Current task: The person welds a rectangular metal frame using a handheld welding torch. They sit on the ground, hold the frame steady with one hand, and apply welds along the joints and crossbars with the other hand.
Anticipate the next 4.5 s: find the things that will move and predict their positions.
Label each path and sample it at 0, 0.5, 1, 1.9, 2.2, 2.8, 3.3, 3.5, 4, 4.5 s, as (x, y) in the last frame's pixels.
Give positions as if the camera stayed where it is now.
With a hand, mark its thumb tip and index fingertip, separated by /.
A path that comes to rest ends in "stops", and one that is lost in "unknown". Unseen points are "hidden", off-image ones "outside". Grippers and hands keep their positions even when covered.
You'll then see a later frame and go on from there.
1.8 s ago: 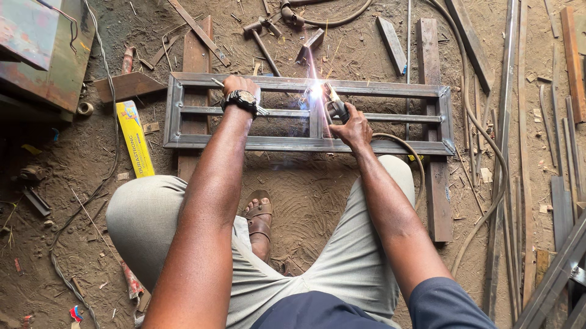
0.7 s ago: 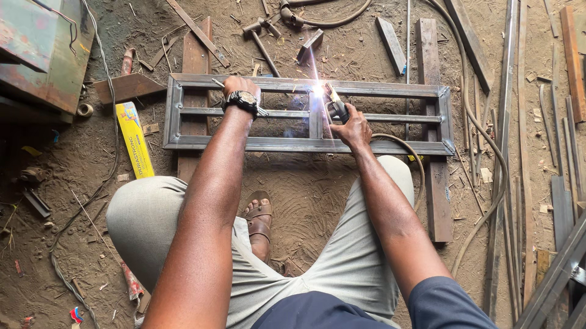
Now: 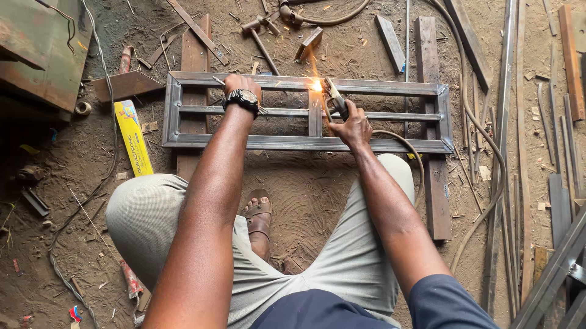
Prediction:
welding torch (electrode holder): (337, 102) (342, 122) (338, 130) (335, 133) (335, 132) (333, 132) (332, 132) (333, 132) (335, 134) (339, 136)
bunch of spare welding rods: (240, 95) (243, 77) (241, 84) (240, 85) (239, 85) (238, 85) (238, 83) (238, 84) (240, 84) (245, 88)
left hand: (254, 100)/(244, 95) (255, 97)/(249, 91) (248, 105)/(241, 98) (250, 108)/(244, 99) (250, 107)/(243, 99) (245, 108)/(239, 99) (245, 106)/(238, 98) (245, 107)/(239, 99) (250, 107)/(241, 99) (254, 110)/(247, 103)
right hand: (324, 123)/(345, 92) (333, 144)/(351, 114) (328, 151)/(346, 121) (323, 155)/(343, 126) (325, 155)/(343, 126) (324, 155)/(342, 125) (323, 154)/(341, 125) (324, 155)/(341, 125) (326, 153)/(343, 124) (330, 158)/(349, 129)

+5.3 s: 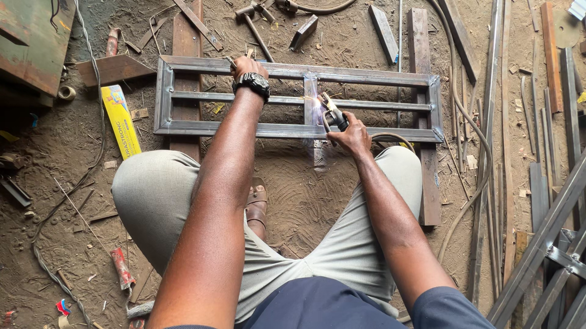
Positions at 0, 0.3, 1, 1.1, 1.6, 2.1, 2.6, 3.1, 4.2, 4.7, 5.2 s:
welding torch (electrode holder): (334, 113) (334, 113) (338, 118) (337, 112) (334, 118) (334, 118) (333, 119) (338, 113) (334, 122) (367, 105) (430, 115)
bunch of spare welding rods: (240, 62) (240, 62) (241, 64) (241, 65) (241, 66) (241, 66) (240, 66) (241, 66) (241, 67) (235, 90) (252, 96)
left hand: (246, 87)/(240, 77) (246, 86)/(239, 77) (252, 88)/(245, 79) (250, 88)/(243, 80) (247, 90)/(241, 80) (250, 92)/(244, 80) (248, 91)/(242, 81) (250, 90)/(243, 82) (249, 92)/(241, 84) (256, 92)/(253, 90) (269, 98)/(268, 95)
right hand: (326, 136)/(343, 108) (326, 136)/(343, 108) (330, 136)/(342, 108) (328, 134)/(345, 107) (326, 138)/(344, 111) (326, 139)/(343, 112) (325, 139)/(343, 112) (325, 132)/(348, 106) (327, 141)/(343, 115) (347, 120)/(370, 102) (411, 120)/(414, 106)

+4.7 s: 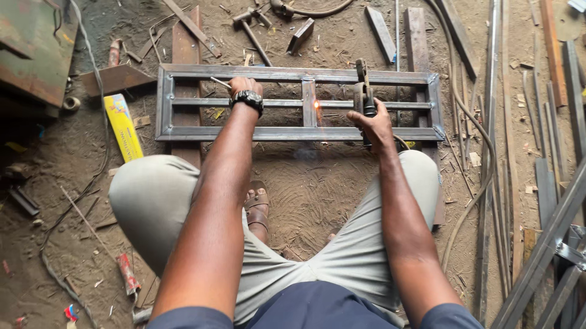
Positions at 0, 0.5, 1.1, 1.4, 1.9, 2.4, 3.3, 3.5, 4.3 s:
welding torch (electrode holder): (364, 97) (428, 104) (382, 101) (378, 105) (392, 107) (383, 115) (355, 144) (356, 142) (349, 142)
bunch of spare welding rods: (233, 88) (251, 93) (259, 62) (292, 62) (295, 63) (279, 61) (219, 95) (221, 92) (225, 70)
single welding rod: hidden hidden hidden (332, 64) (334, 70) (322, 72) (318, 106) (318, 104) (310, 99)
left hand: (255, 89)/(252, 88) (268, 94)/(267, 91) (277, 56)/(272, 60) (298, 68)/(295, 68) (296, 70)/(291, 75) (289, 67)/(284, 65) (236, 86)/(235, 91) (241, 86)/(240, 88) (244, 73)/(240, 73)
right hand: (345, 113)/(368, 95) (408, 109)/(412, 96) (377, 122)/(392, 114) (376, 133)/(387, 115) (386, 134)/(391, 125) (382, 139)/(382, 126) (346, 181)/(377, 140) (344, 178)/(375, 138) (340, 180)/(371, 136)

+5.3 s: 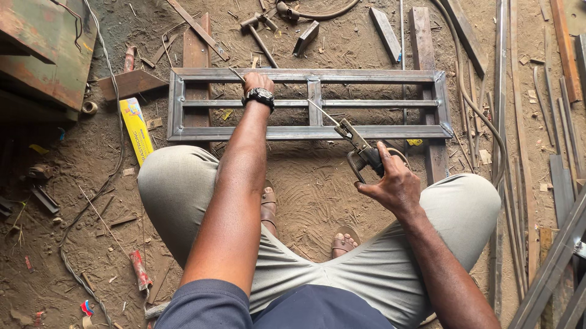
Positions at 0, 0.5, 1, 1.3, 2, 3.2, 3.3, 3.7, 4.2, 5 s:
left hand: (264, 91)/(256, 90) (268, 87)/(262, 85) (263, 87)/(263, 80) (261, 93)/(256, 86) (263, 84)/(262, 85) (266, 82)/(261, 80) (263, 83)/(259, 81) stops

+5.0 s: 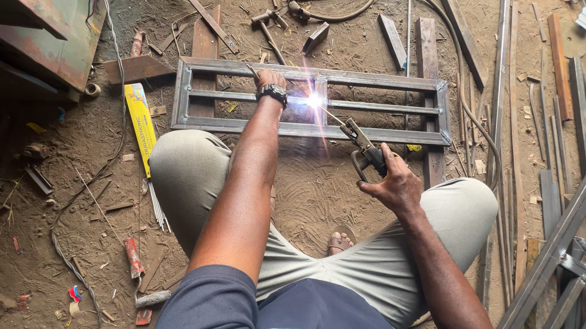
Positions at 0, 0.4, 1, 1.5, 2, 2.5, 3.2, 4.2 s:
welding torch (electrode holder): (367, 150) (366, 151) (368, 150) (396, 150) (396, 158) stops
single welding rod: (331, 114) (332, 116) (335, 115) (344, 117) (342, 126) stops
right hand: (358, 185)/(385, 145) (356, 186)/(384, 146) (360, 185)/(388, 144) (387, 186)/(412, 143) (389, 191)/(414, 152) (386, 192)/(409, 153) stops

